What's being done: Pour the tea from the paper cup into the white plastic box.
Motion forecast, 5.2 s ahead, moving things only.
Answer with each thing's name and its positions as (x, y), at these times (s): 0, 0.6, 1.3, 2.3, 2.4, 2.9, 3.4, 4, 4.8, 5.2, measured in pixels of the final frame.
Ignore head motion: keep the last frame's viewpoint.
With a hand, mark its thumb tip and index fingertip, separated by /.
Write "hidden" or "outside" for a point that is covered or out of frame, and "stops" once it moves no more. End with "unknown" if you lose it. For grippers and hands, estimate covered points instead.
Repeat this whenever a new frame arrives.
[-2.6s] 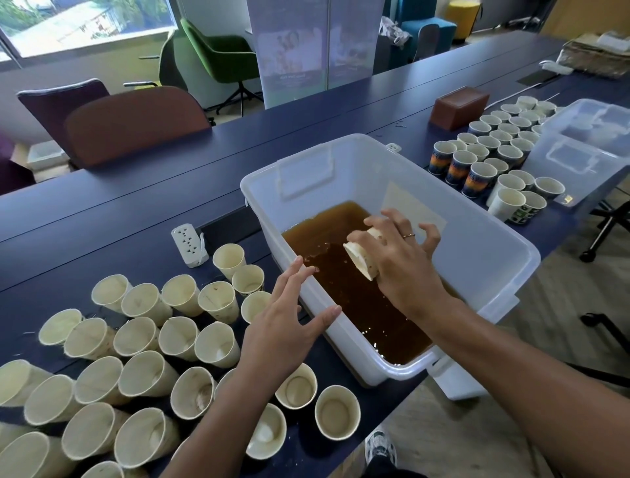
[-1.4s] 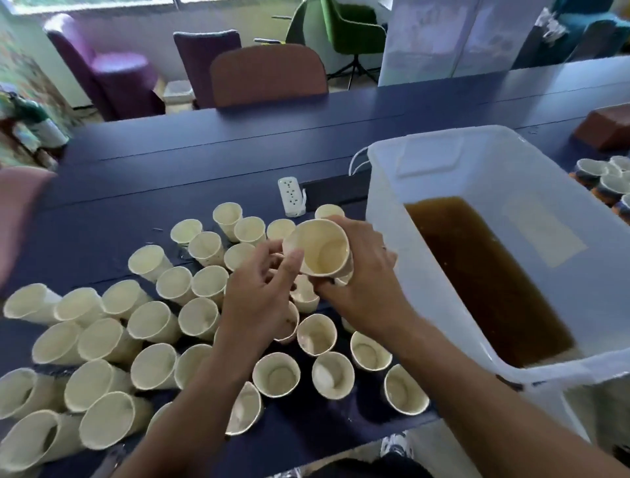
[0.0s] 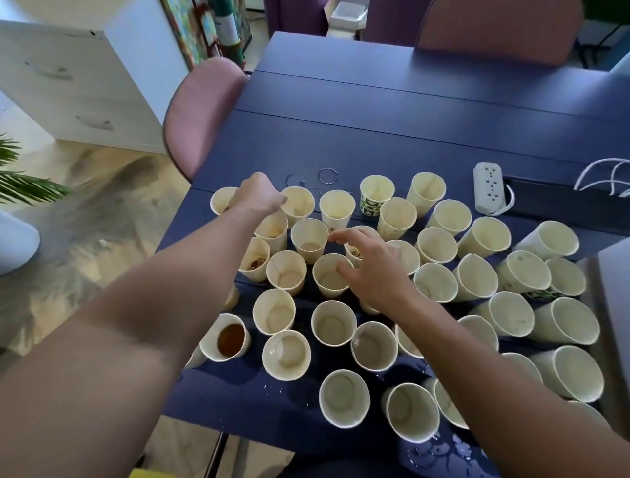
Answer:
white paper cup: (224, 201) (231, 207) (252, 171) outside outside outside outside outside outside outside
left hand: (281, 199)/(273, 201) (216, 214)/(214, 224) (224, 156)/(226, 182) outside outside outside outside outside outside outside
right hand: (339, 261)/(327, 236) (335, 265)/(324, 245) (323, 266)/(313, 240) outside outside outside outside outside outside outside

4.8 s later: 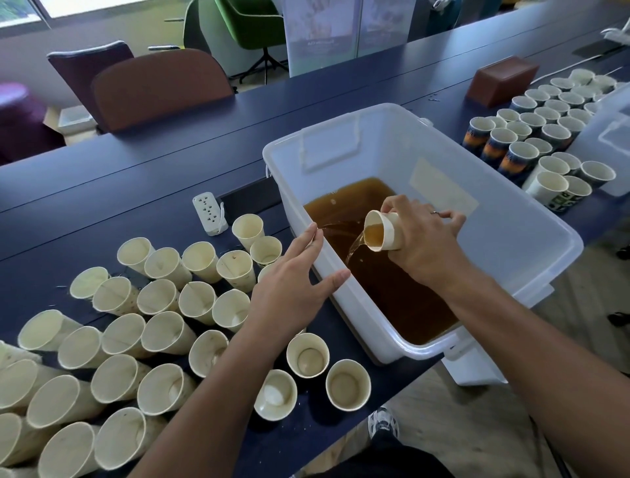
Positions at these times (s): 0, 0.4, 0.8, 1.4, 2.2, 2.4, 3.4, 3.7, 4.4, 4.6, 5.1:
white paper cup: (382, 231) (379, 234) (378, 241) (382, 234) (230, 235) (110, 346) outside outside stops
white paper cup: outside outside outside outside outside outside outside outside outside outside (4, 432)
left hand: (348, 266)/(321, 221) (349, 266)/(322, 221) (348, 267)/(321, 223) (347, 266)/(321, 221) (173, 259)/(197, 257) (80, 333)/(98, 332) outside outside outside outside outside
right hand: (392, 249)/(386, 209) (392, 252)/(379, 211) (393, 255)/(372, 219) (395, 250)/(380, 216) (220, 275)/(244, 201) (119, 384)/(132, 302) outside outside outside outside outside

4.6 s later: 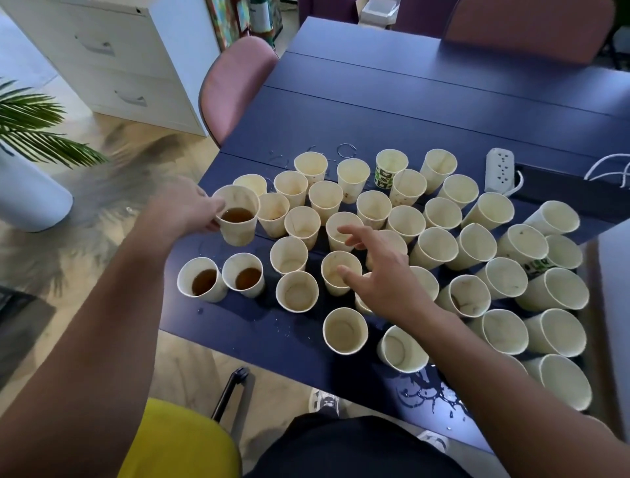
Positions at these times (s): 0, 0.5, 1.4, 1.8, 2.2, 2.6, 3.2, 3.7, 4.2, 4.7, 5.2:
white paper cup: (236, 213) (412, 241) outside outside outside outside outside outside outside outside outside
left hand: (215, 205)/(219, 223) (390, 225)/(384, 251) outside outside outside outside outside outside outside outside outside
right hand: (340, 268)/(338, 228) (362, 276)/(421, 210) outside outside outside outside outside outside outside outside outside

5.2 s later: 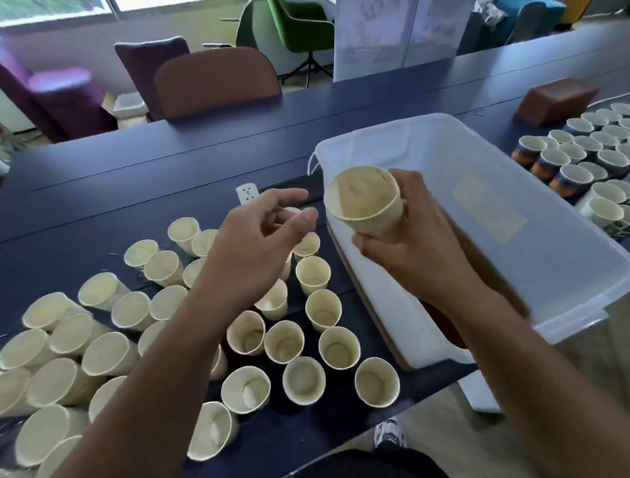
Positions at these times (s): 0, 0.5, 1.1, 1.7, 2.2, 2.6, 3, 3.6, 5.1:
white paper cup: (365, 200) (164, 378) outside outside stops
white paper cup: hidden outside outside outside outside outside (144, 323) (374, 197) (423, 233)
left hand: (310, 210)/(309, 193) (118, 388)/(117, 394) outside outside outside outside (15, 314)/(57, 341) (303, 264)/(308, 263) (402, 277)/(378, 232)
right hand: (354, 237)/(378, 180) (151, 415)/(151, 366) outside outside outside outside (104, 383)/(131, 310) (352, 235)/(371, 179) (441, 251)/(434, 212)

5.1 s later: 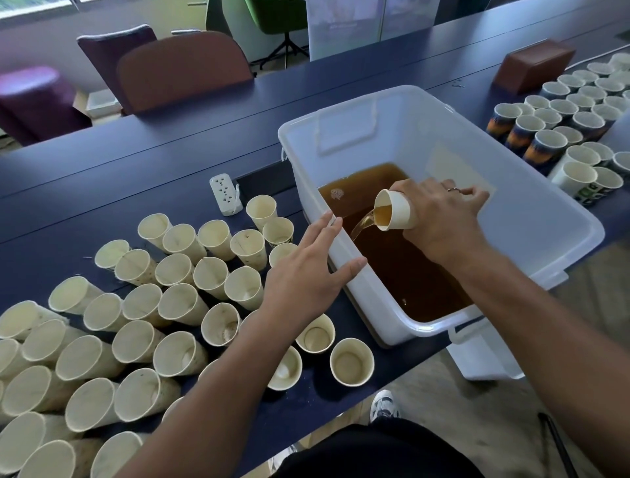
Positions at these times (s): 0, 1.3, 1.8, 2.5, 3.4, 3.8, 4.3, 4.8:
white paper cup: (393, 210) (395, 209) (400, 194) (158, 337) outside outside outside outside
left hand: (364, 256)/(341, 212) (365, 255)/(341, 211) (364, 256)/(343, 214) (90, 363)/(97, 354) outside outside outside outside
right hand: (410, 227)/(400, 188) (420, 221)/(400, 193) (398, 218)/(415, 184) (128, 394)/(135, 320) outside outside outside outside

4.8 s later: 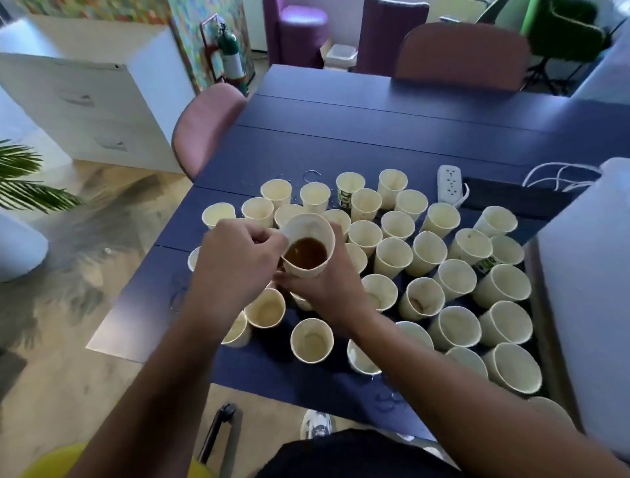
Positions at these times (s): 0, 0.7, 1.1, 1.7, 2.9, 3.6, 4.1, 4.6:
white paper cup: (306, 244) outside outside outside outside outside outside outside
left hand: (277, 235)/(282, 254) outside outside outside outside outside outside outside
right hand: (271, 278)/(306, 225) outside outside outside outside outside outside outside

